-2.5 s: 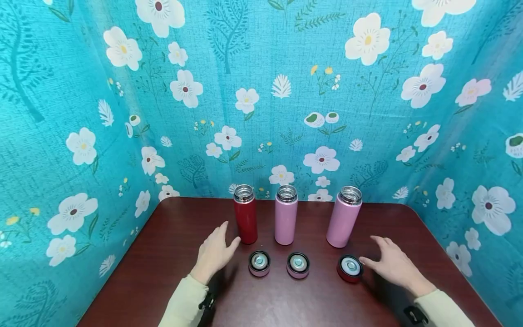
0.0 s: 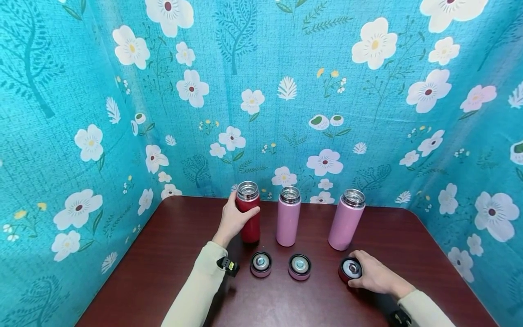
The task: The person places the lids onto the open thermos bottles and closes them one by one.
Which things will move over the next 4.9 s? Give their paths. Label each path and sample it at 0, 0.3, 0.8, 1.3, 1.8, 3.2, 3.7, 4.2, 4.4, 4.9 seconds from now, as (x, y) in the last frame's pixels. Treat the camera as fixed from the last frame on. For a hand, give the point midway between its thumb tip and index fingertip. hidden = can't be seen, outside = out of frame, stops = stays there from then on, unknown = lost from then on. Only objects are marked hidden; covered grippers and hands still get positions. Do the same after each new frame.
red thermos bottle: (249, 214) (255, 215) (267, 229) (280, 250) (289, 268) (297, 279) stops
red thermos lid with silver top: (350, 270) (347, 267) (346, 256) (345, 250) (338, 242) (334, 234) (332, 237) (328, 237) (326, 237) (317, 242)
left hand: (254, 198) (260, 198) (275, 209) (290, 231) (300, 249) (308, 262) (307, 263) (302, 264) stops
right hand: (352, 273) (350, 269) (346, 257) (344, 252) (341, 242) (336, 231) (338, 235) (335, 237) (333, 238) (325, 241)

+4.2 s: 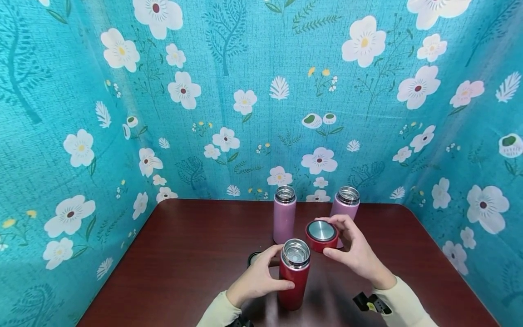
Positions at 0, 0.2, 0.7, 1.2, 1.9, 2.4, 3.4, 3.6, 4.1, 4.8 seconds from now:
red thermos lid with silver top: (322, 235) (320, 236) (312, 241) (303, 245) (297, 248) stops
right hand: (329, 235) (327, 236) (320, 239) (310, 243) (303, 246) (303, 244) (306, 245) stops

